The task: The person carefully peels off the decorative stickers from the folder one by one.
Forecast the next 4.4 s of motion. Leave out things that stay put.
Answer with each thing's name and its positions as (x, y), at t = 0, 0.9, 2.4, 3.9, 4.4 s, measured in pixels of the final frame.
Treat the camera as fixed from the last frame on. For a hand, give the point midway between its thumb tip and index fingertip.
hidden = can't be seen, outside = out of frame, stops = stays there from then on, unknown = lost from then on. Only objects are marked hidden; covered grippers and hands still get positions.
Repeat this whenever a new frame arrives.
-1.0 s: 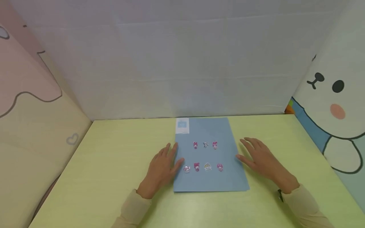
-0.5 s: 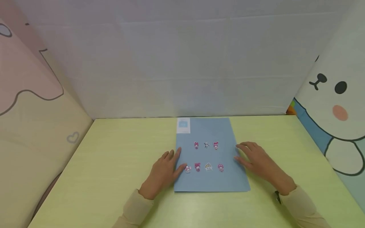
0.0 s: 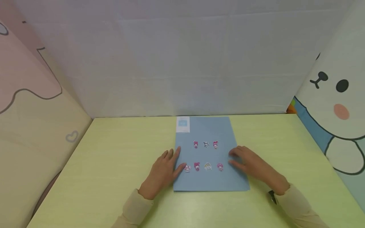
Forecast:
small pink round character sticker: (220, 167) (220, 167) (220, 167) (241, 152) (249, 151)
right hand: (229, 160) (220, 166) (223, 166) (241, 152) (247, 150)

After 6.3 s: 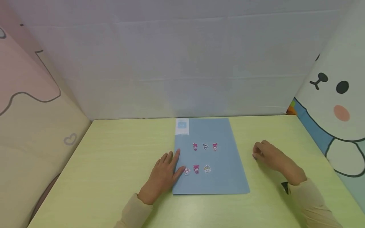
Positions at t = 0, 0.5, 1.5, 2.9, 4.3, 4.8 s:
right hand: (254, 155) (245, 151) (231, 149) (217, 147) (217, 147) (221, 147)

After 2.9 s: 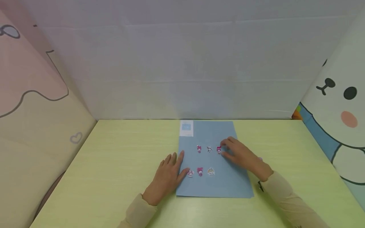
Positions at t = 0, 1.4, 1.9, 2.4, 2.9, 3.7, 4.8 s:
pink hooded bunny sticker: (219, 149) (219, 150) (223, 150) (228, 150) (234, 150) (243, 150) (252, 151)
right hand: (221, 150) (221, 150) (225, 150) (229, 149) (235, 148) (243, 149) (251, 150)

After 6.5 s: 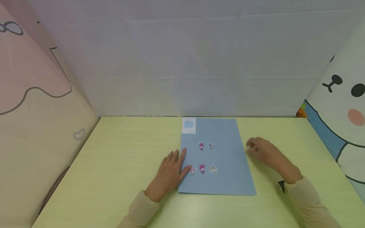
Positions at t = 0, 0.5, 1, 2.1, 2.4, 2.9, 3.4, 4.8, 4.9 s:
right hand: (247, 149) (240, 153) (233, 156) (221, 163) (217, 166) (214, 169) (213, 169) (216, 166) (217, 165)

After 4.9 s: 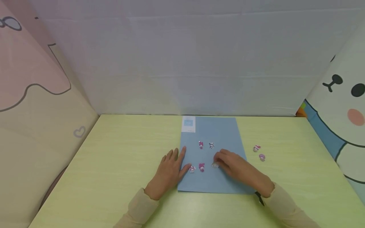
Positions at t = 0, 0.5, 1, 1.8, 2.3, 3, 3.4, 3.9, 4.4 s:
white and yellow character sticker: (216, 165) (221, 162) (228, 161) (239, 161) (246, 163) (257, 165) (259, 166) (258, 166) hidden
right hand: (216, 164) (222, 161) (228, 159) (239, 159) (247, 160) (258, 163) (260, 164) (258, 165) (251, 158)

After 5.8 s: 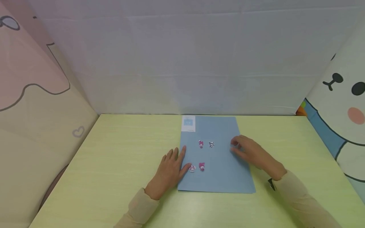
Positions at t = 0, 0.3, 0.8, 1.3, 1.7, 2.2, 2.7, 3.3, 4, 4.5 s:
purple and white character sticker: (212, 144) (212, 144) (212, 144) (212, 144) (212, 144) (212, 144) (211, 145) (212, 145) (217, 142) (224, 139)
right hand: (232, 148) (228, 146) (221, 146) (216, 146) (213, 146) (212, 145) (211, 145) (212, 144) (218, 140) (225, 137)

